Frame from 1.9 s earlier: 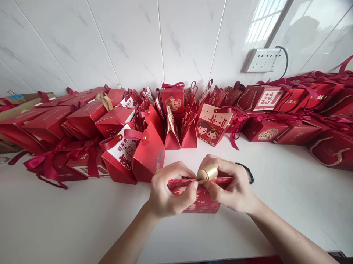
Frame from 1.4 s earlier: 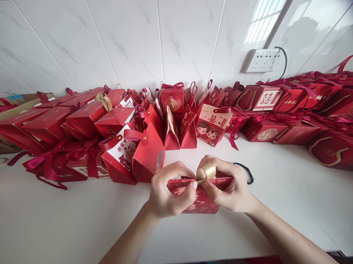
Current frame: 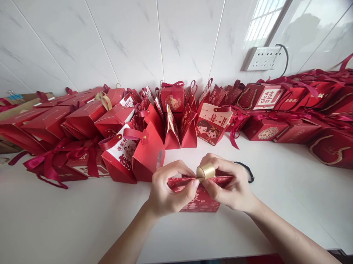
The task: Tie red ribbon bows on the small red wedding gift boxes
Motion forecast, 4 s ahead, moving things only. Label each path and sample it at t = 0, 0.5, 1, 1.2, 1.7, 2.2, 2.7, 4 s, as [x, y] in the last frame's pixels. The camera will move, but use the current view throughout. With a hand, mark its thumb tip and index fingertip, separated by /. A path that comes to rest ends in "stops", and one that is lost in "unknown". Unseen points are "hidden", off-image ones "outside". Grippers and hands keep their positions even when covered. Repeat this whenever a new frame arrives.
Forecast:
red floral gift box with gold loop handle: [199, 196] [199, 196] [204, 183] [204, 184] [200, 175] [199, 156] [194, 157] [197, 158]
left hand: [197, 180]/[196, 184] [197, 183]/[197, 185] [199, 174]/[200, 169] [198, 169]/[199, 169] [188, 159]/[189, 161] [179, 158]/[172, 134] [199, 172]/[178, 142] [196, 184]/[175, 150]
right hand: [207, 181]/[201, 182] [200, 182]/[200, 184] [213, 148]/[213, 157] [215, 141]/[212, 149] [213, 145]/[206, 144] [207, 145]/[199, 146] [203, 147]/[195, 151] [210, 147]/[201, 149]

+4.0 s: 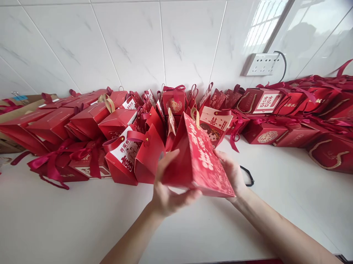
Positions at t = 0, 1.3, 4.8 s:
left hand: [197, 186]/[177, 152] [164, 152]/[168, 140] [191, 184]/[191, 184]
right hand: [211, 150]/[202, 152] [211, 148]/[202, 152] [165, 177]/[170, 181]

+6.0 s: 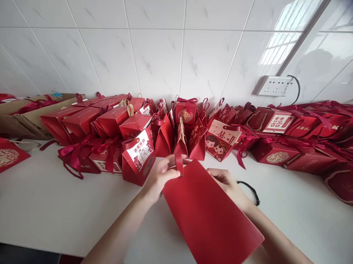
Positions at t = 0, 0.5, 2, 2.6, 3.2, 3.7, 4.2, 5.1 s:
plain red gift box with red loop handle: [210, 213] [206, 214] [200, 230] [201, 232] [203, 233] [203, 233] [202, 235] [213, 185]
left hand: [182, 171]/[186, 158] [177, 155]/[178, 159] [196, 184]/[193, 194] [196, 182]/[190, 193] [197, 184]/[190, 193] [197, 185]/[190, 194] [197, 195]/[193, 195] [190, 179]/[190, 153]
right hand: [201, 177]/[202, 187] [201, 178]/[203, 188] [212, 180]/[207, 180] [198, 188]/[202, 196] [198, 190]/[208, 197] [198, 189]/[204, 197] [199, 192]/[204, 199] [218, 159]/[213, 168]

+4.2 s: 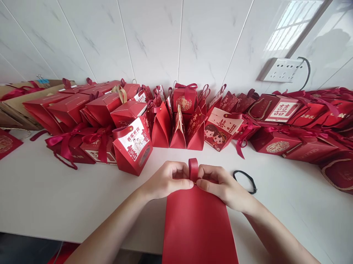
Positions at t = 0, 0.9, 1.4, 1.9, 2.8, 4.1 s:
plain red gift box with red loop handle: [197, 224] [210, 172] [209, 172] [218, 179] [199, 159] [206, 159]
left hand: [194, 184]/[190, 184] [186, 168]/[186, 141] [187, 169]/[184, 138] [192, 181]/[190, 142] [173, 149]/[183, 148] [175, 152]/[183, 141]
right hand: [195, 181]/[201, 188] [217, 147]/[211, 157] unknown

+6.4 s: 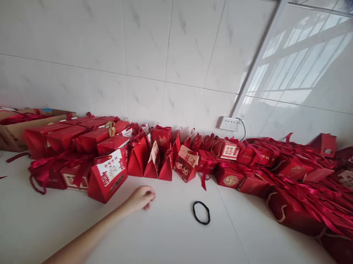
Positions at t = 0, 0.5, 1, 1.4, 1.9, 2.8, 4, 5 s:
red floral gift box with red loop handle: [167, 165] [167, 165] [161, 178] [155, 192] [154, 216] [140, 231] [140, 232] [145, 227]
left hand: [156, 196]/[153, 200] [150, 203]/[151, 206] [148, 189]/[151, 186] [155, 190]/[158, 183] [155, 198]/[160, 202] [151, 194]/[141, 206] [149, 197]/[137, 205] [153, 210]/[166, 206]

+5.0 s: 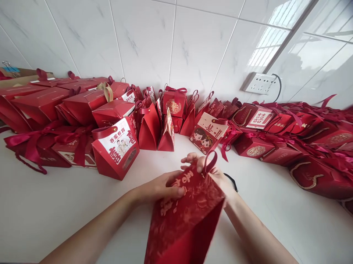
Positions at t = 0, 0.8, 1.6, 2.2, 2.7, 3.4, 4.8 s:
red floral gift box with red loop handle: [185, 216] [186, 185] [186, 188] [187, 190] [188, 190] [194, 178] [193, 176]
left hand: [187, 192]/[196, 183] [179, 179]/[176, 179] [178, 181]/[172, 185] [179, 185]/[169, 190] [180, 184]/[167, 189] [181, 187]/[185, 160] [178, 178]/[184, 158]
right hand: [202, 172]/[200, 172] [196, 165]/[197, 167] [192, 171]/[193, 164] [198, 171]/[199, 178] [196, 170]/[197, 177] [216, 146]/[212, 151] [211, 149]/[212, 154]

